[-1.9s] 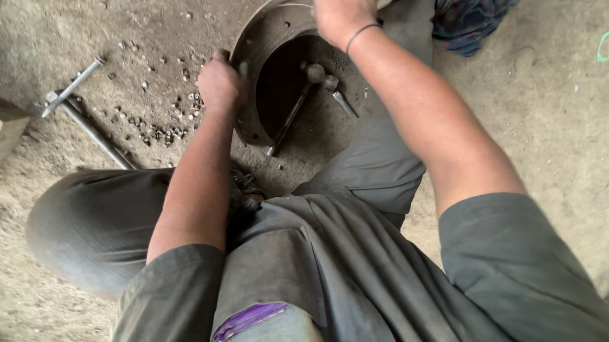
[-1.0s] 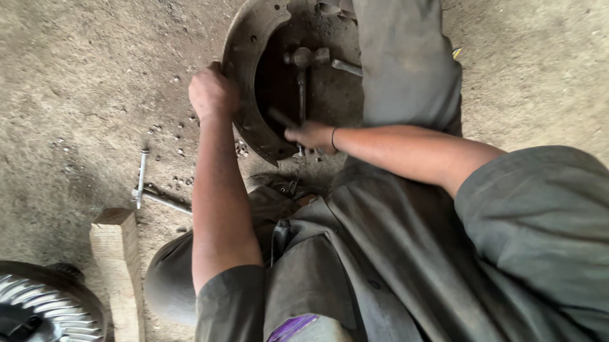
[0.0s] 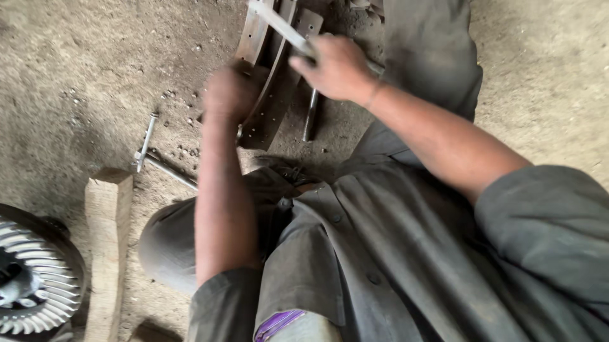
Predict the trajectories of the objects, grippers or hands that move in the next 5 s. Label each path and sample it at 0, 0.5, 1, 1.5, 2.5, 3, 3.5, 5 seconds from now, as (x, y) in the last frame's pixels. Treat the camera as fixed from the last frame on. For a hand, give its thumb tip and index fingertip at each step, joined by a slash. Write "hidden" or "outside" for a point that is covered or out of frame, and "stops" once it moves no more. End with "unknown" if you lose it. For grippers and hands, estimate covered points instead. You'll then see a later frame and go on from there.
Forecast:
curved metal brake shoe: (271, 66) (270, 65) (270, 64) (280, 56) (236, 61) (226, 68) (223, 76) (225, 79)
knife with yellowish handle: (293, 37) (332, 62) (327, 42) (315, 103) (264, 71) outside outside (292, 38)
left hand: (260, 77)/(250, 78) (252, 124)/(240, 122) (270, 119)/(259, 122) (293, 111)/(277, 114) (189, 59)/(174, 76) (152, 74)/(146, 80) (152, 81)/(129, 79) (154, 78)/(134, 79)
right hand: (295, 63)/(307, 61) (338, 75)/(346, 73) (333, 52)/(342, 53) (304, 114)/(304, 122) (272, 83)/(278, 90) (323, 2)/outside (320, 4)/outside (307, 34)/(301, 21)

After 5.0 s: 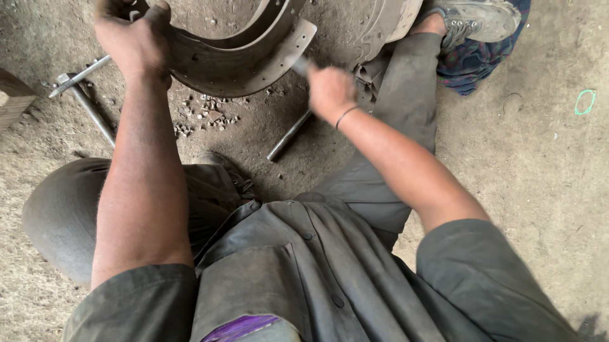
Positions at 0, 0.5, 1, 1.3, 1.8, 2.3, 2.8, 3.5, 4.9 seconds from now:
knife with yellowish handle: (304, 67) (320, 47) (304, 74) (302, 61) (302, 55) (318, 38) (317, 54) (278, 88) (295, 84)
right hand: (320, 72)/(318, 60) (330, 81)/(321, 63) (333, 79)/(321, 61) (323, 58)/(318, 51) (318, 56)/(313, 51) (332, 55)/(333, 40) (330, 72)/(324, 56) (302, 98)/(287, 81) (307, 102)/(299, 85)

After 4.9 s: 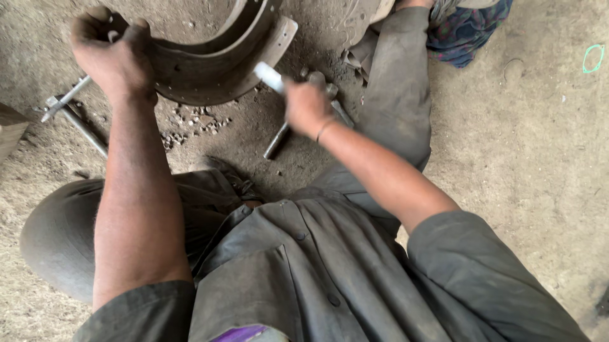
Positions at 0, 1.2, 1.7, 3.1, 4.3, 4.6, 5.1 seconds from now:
knife with yellowish handle: (278, 83) (254, 96) (227, 96) (246, 96) (277, 83) (269, 91) (290, 70)
left hand: (141, 28)/(109, 17) (142, 25)/(113, 16) (149, 25)/(119, 12) (154, 25)/(126, 7) (152, 20)/(123, 5) stops
right hand: (292, 99)/(283, 84) (260, 121)/(250, 104) (251, 121)/(228, 100) (245, 107)/(245, 107) (266, 101)/(280, 109) (269, 97)/(285, 114) (283, 89)/(281, 87)

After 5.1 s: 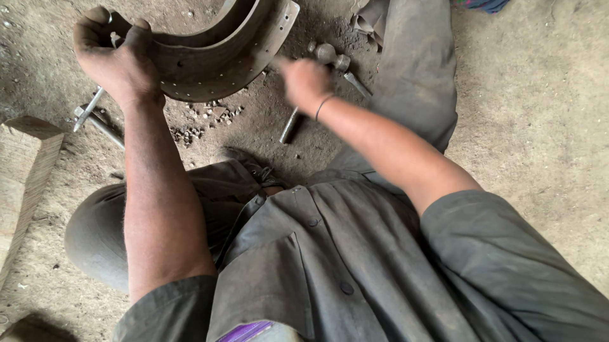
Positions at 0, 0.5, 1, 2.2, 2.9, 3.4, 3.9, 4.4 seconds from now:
curved metal brake shoe: (219, 57) (219, 59) (217, 44) (224, 56) (246, 67) (271, 97) (244, 28) (255, 43)
knife with yellowish handle: (277, 63) (299, 35) (316, 65) (321, 114) stops
left hand: (142, 31)/(112, 21) (144, 30)/(112, 19) (146, 37)/(139, 39) (148, 72)/(128, 75) (176, 107)/(157, 106) (216, 113)/(213, 113) (192, 64)/(175, 68) (191, 68)/(193, 70)
right hand: (288, 74)/(286, 72) (307, 66)/(290, 45) (314, 84)/(308, 68) outside (325, 117)/(331, 106) (317, 138)/(327, 130) (312, 82)/(314, 71) (309, 74)/(315, 56)

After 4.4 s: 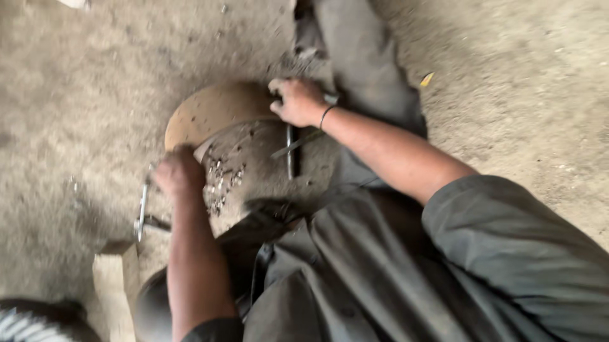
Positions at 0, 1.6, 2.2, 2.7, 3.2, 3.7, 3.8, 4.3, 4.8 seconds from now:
curved metal brake shoe: (221, 109) (160, 148) (162, 122) (154, 129) (143, 137) (129, 149) stops
knife with yellowish handle: (297, 144) (287, 110) (286, 111) (286, 109) (270, 120) (260, 148) (259, 132) (259, 156) (257, 112)
left hand: (188, 154)/(192, 153) (148, 129)/(154, 141) (173, 125)/(164, 122) (181, 119)/(177, 121) (178, 118)/(178, 125) (128, 146)/(130, 159) (132, 170)/(130, 177) (128, 183)/(129, 174) (140, 185)/(133, 173)
right hand: (276, 108)/(274, 90) (309, 124)/(307, 109) (311, 128)/(307, 113) (309, 131)/(306, 114) (301, 133)/(293, 120) (285, 151)/(279, 149) (290, 144)/(283, 137) (282, 162)/(278, 155) (283, 113)/(278, 106)

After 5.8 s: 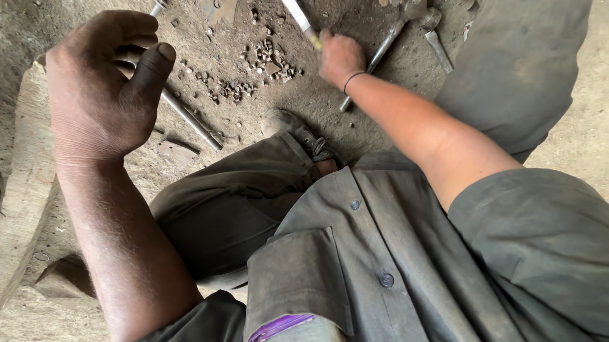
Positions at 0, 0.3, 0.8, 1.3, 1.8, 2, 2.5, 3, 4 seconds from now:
knife with yellowish handle: (305, 27) (304, 44) (266, 70) (265, 83) (298, 23) (285, 17) (269, 65) (312, 86) (294, 76)
pile of small metal rivets: (252, 74) (252, 74) (243, 80) (240, 88) (233, 96) stops
left hand: (155, 52)/(153, 32) (159, 54)/(155, 35) (161, 55)/(156, 38) (169, 62)/(163, 37) (171, 61)/(160, 39) (175, 62)/(164, 40) (176, 67)/(168, 44) (180, 69)/(165, 50) (183, 74)/(166, 53)
right hand: (324, 55)/(329, 47) (324, 69)/(324, 60) (295, 84)/(295, 83) (282, 94)/(292, 97) (319, 48)/(320, 30) (306, 37)/(306, 25) (300, 78)/(300, 76) (334, 65)/(332, 61) (315, 93)/(316, 91)

